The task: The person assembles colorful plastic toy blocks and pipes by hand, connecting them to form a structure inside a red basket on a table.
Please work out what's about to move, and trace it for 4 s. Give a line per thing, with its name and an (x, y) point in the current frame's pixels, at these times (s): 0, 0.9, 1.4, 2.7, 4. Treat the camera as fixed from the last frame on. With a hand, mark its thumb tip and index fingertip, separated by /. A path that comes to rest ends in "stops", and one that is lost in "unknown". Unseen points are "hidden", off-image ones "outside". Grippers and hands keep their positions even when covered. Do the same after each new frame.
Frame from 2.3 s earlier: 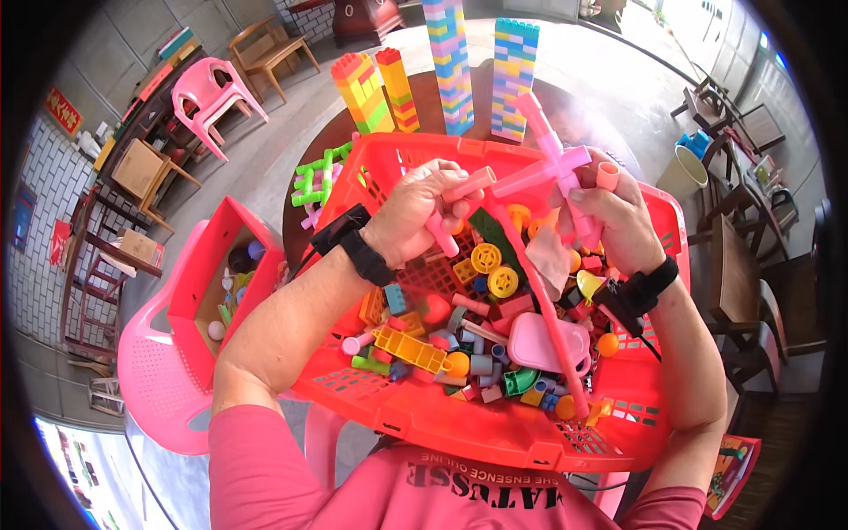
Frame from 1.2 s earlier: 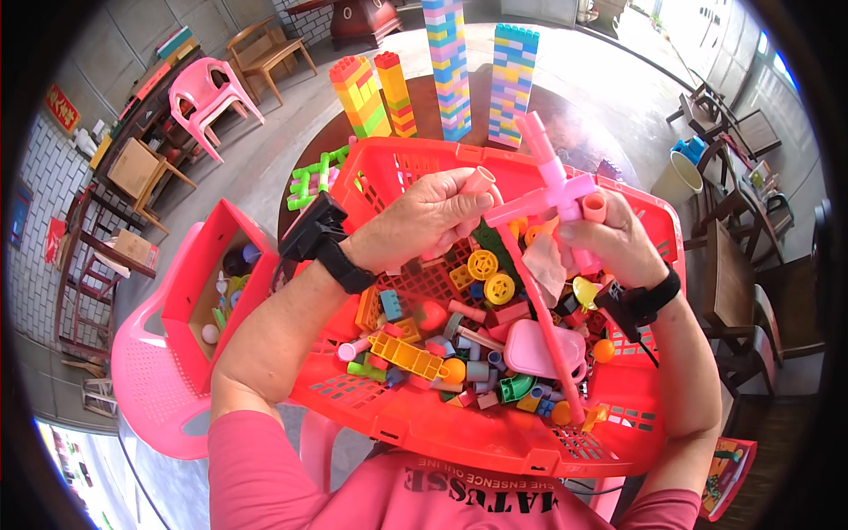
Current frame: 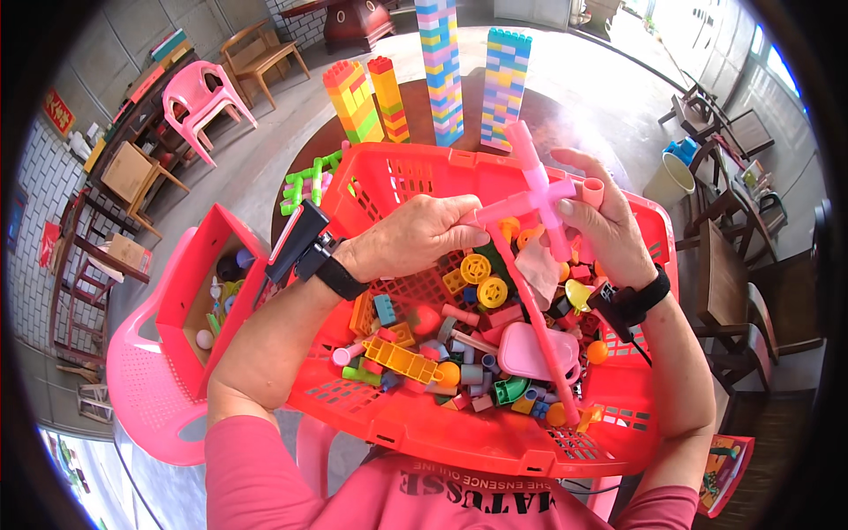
pink cross-shaped pipe assembly: (541, 196) (535, 249) (538, 229) (523, 233) (530, 221)
salmon pink tube: (477, 217) (489, 259) (495, 240) (501, 269) (515, 261)
pink tube: hidden hidden hidden (412, 219) (458, 223)
salmon pink tube: (591, 195) (556, 242) (567, 222) (560, 222) (566, 212)
left hand: (490, 236)/(472, 231) (495, 279)/(470, 261) (502, 262)/(477, 245) (425, 174)/(427, 161) (470, 224)/(473, 204)
right hand: (557, 201)/(552, 158) (531, 263)/(537, 243) (541, 243)/(538, 221) (538, 247)/(543, 232) (540, 234)/(542, 221)

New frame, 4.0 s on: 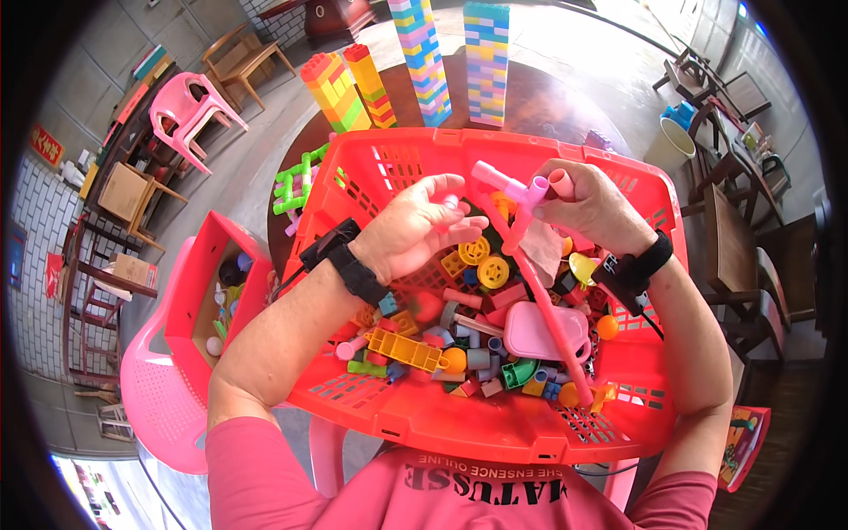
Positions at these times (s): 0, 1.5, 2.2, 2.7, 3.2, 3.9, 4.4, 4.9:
pink cross-shaped pipe assembly: (525, 196) (509, 249) (517, 253) (510, 241) (515, 219) (518, 218) (501, 251) (502, 252)
salmon pink tube: (513, 238) hidden hidden (517, 262) (511, 250) (506, 256) (496, 276) (502, 278)
pink tube: (450, 204) (491, 230) (502, 224) (512, 222) (521, 194) (533, 189) (511, 230) (507, 233)
salmon pink tube: (562, 183) (524, 224) (529, 217) (530, 231) (541, 207) (551, 203) (533, 235) (530, 237)
pink tube: hidden hidden hidden hidden hidden (424, 156) (463, 169) (461, 193)
left hand: (462, 205)/(464, 183) (500, 250)/(499, 227) (510, 239)/(510, 219) (468, 171)/(476, 159) (419, 247)/(437, 221) (429, 162)/(436, 135) (467, 178)/(467, 126) (465, 209)/(471, 178)
right hand: (536, 208)/(538, 195) (516, 259)/(523, 247) (522, 254)/(532, 240) (523, 245)/(531, 235) (530, 230)/(533, 222) (537, 235)/(530, 224) (520, 265)/(520, 259) (517, 266)/(515, 260)

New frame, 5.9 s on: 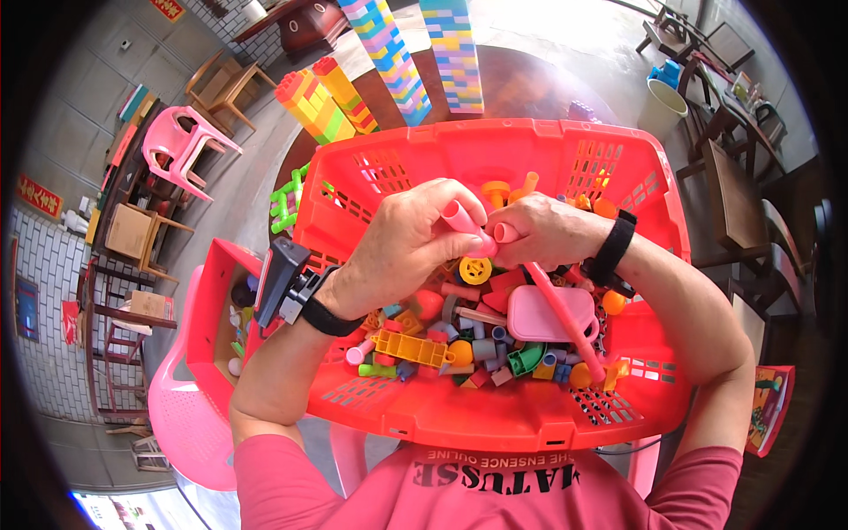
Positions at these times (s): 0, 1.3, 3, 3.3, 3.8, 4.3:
pink cross-shaped pipe assembly: (488, 248) (509, 236) (517, 194) stops
salmon pink tube: (505, 233) hidden (536, 177) stops
pink tube: (462, 221) (500, 205) (518, 126) stops
left hand: (480, 243)/(477, 221) (512, 224)/(512, 207) (461, 272)/(465, 252) (424, 250)/(430, 241) (473, 264)/(494, 240) (474, 269)/(485, 252)
right hand: (503, 254)/(508, 249) (519, 249)/(516, 239) (526, 201)/(531, 197) stops

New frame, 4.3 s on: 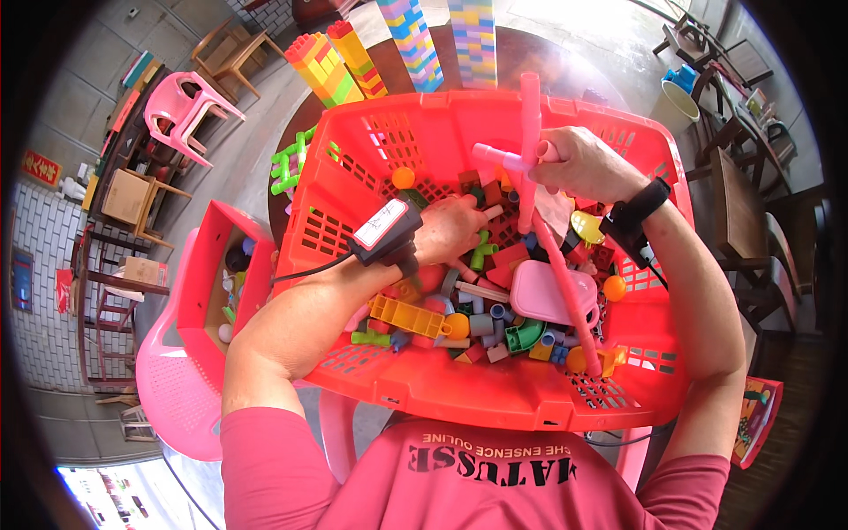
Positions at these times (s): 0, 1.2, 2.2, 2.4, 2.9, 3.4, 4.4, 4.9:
pink cross-shaped pipe assembly: (526, 164) (508, 187) (497, 191) (497, 191) (496, 192) (514, 184) (519, 152) (516, 156)
salmon pink tube: (525, 216) (512, 222) (500, 221) (500, 221) (500, 222) (517, 219) (513, 195) (511, 196)
pink tube: (530, 138) (510, 166) (498, 172) (498, 174) (497, 180) (517, 162) (528, 129) (526, 133)
salmon pink tube: (547, 151) (527, 174) (515, 185) (513, 186) (512, 187) (531, 175) (548, 142) (547, 146)
pink tube: (530, 97) (507, 133) (497, 144) (496, 148) (494, 156) (515, 130) (537, 91) (532, 96)
short yellow tube: hidden hidden (466, 117) (470, 117) (486, 110) hidden hidden hidden
left hand: (475, 243)/(488, 226) (436, 200)/(432, 192) (467, 122)/(455, 87) (471, 122)/(467, 84) (492, 137)/(488, 76) (428, 157)/(428, 134) (454, 234)/(460, 220) (448, 205)/(453, 195)
right hand: (535, 174)/(537, 169) (517, 196)/(517, 185) (506, 199)/(506, 196) (504, 203)/(503, 195) (503, 204)/(501, 195) (526, 192)/(533, 185) (531, 167)/(532, 155) (528, 171)/(529, 159)

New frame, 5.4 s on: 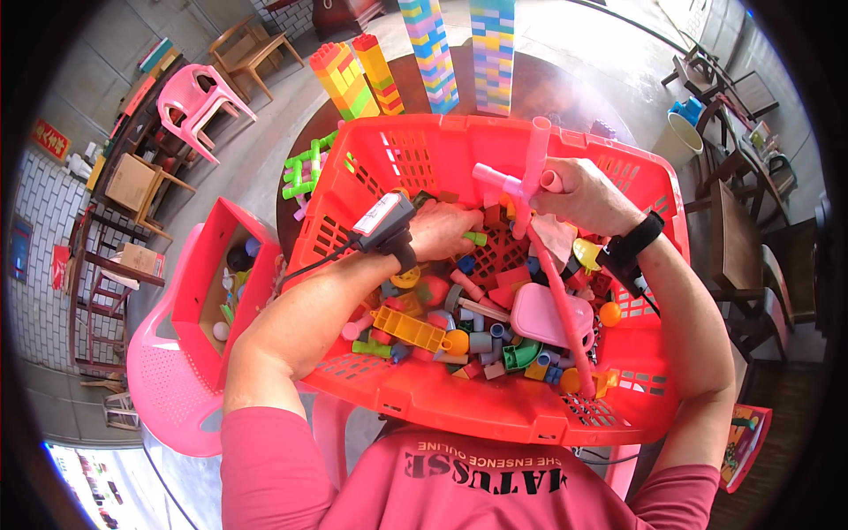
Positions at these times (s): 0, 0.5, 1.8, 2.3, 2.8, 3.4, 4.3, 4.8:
pink cross-shaped pipe assembly: (523, 189) (500, 217) (504, 224) (505, 226) (506, 226) (508, 226) (527, 241) (517, 229)
salmon pink tube: (519, 224) (509, 246) (515, 250) stops
pink tube: (533, 170) (502, 200) (505, 206) (505, 208) (503, 210) (504, 215) hidden hidden
salmon pink tube: (551, 182) (527, 209) (522, 217) (522, 219) (520, 221) (519, 222) (543, 198) (539, 194)
pink tube: (539, 136) (497, 174) (499, 184) (499, 181) (497, 190) (498, 197) (520, 214) (514, 198)
green T-shaped pipe connector: (473, 237) (501, 99) (483, 129) (480, 140) (487, 119) (556, 123) (576, 171) (511, 154)
left hand: (467, 241)/(470, 222) (480, 136)/(479, 111) (467, 175)/(467, 156) (463, 184)/(462, 159) (485, 169)/(480, 154) (496, 172)/(487, 158) (522, 201)/(513, 183) (507, 171)/(500, 158)
right hand: (535, 203)/(538, 192) (518, 229)/(516, 220) (515, 232)/(515, 227) (515, 230)/(512, 225) (515, 235)/(513, 228) (514, 232)/(517, 222) (515, 238)/(521, 212) (512, 223)/(523, 201)

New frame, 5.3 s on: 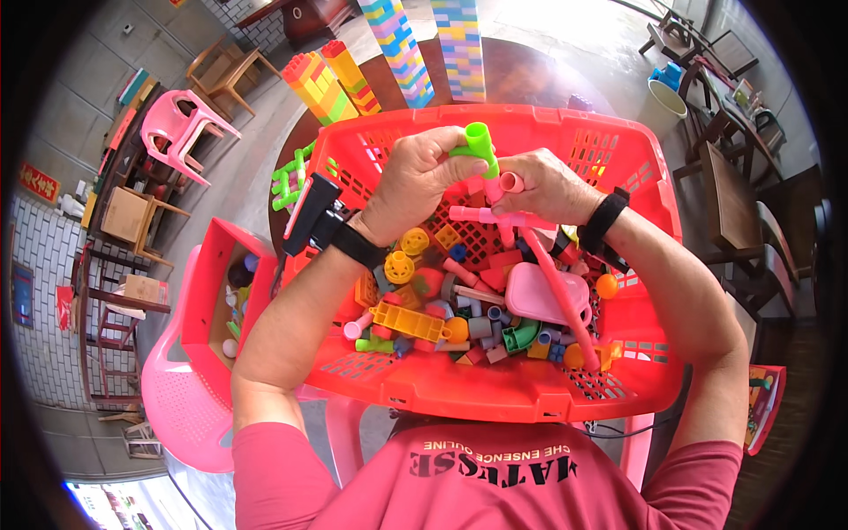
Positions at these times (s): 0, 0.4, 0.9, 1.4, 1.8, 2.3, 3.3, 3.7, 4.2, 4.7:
pink cross-shaped pipe assembly: (501, 216) (501, 220) (520, 170) (511, 186) (500, 226) (484, 245) (477, 216) (489, 190) stops
salmon pink tube: (507, 237) (506, 240) (505, 219) (497, 240) (492, 276) (485, 287) (439, 273) hidden hidden hidden
pink tube: hidden hidden (526, 148) (515, 160) (503, 199) (485, 219) (496, 189) (506, 168) stops
salmon pink tube: (511, 183) (516, 185) (555, 118) (545, 126) (529, 160) (504, 195) (567, 121) (578, 110) stops
pink tube: (493, 188) (494, 191) (533, 114) (522, 125) (505, 165) (485, 193) (519, 157) (530, 139) stops
green T-shaped pipe connector: (478, 147) (479, 150) (539, 66) (525, 73) (503, 112) (475, 142) (543, 109) (558, 93) stops
left hand: (485, 163)/(487, 152) (482, 166)/(493, 154) (454, 216)/(460, 204) (453, 198)/(457, 187) (476, 185)/(493, 170) (477, 160)/(476, 151) (480, 177)/(513, 209) (501, 189)/(511, 185) (495, 181)/(511, 183) (503, 199)/(508, 183)
right hand: (497, 210)/(502, 194) (500, 211)/(504, 196) (527, 142)/(523, 127) (514, 150)/(510, 133) (505, 197)/(490, 174) (482, 223)/(476, 201) (523, 135)/(524, 128) (538, 107)/(539, 106) stops

